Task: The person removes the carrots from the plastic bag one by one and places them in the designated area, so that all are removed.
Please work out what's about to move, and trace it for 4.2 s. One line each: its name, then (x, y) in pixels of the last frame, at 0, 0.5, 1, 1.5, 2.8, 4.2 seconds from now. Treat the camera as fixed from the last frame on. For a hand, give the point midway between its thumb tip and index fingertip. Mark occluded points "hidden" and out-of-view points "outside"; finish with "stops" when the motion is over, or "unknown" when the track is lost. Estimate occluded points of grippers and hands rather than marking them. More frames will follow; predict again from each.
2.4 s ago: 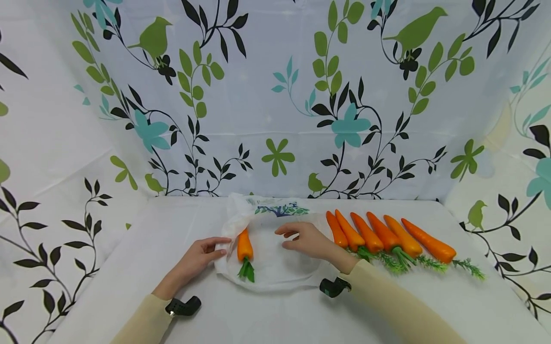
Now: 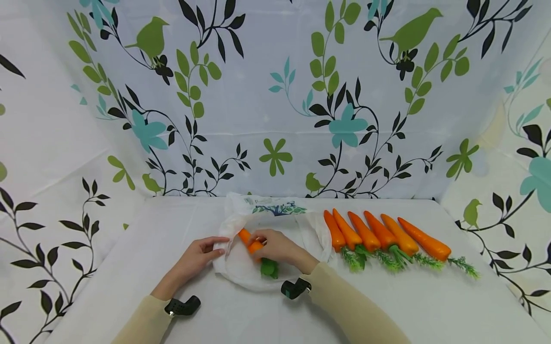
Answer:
orange artificial carrot with green leaves: (253, 246) (270, 240) (305, 233) (359, 225) (434, 225) (432, 236)
right hand: (247, 251) (266, 245) (303, 239) (356, 229) (434, 230) (432, 235)

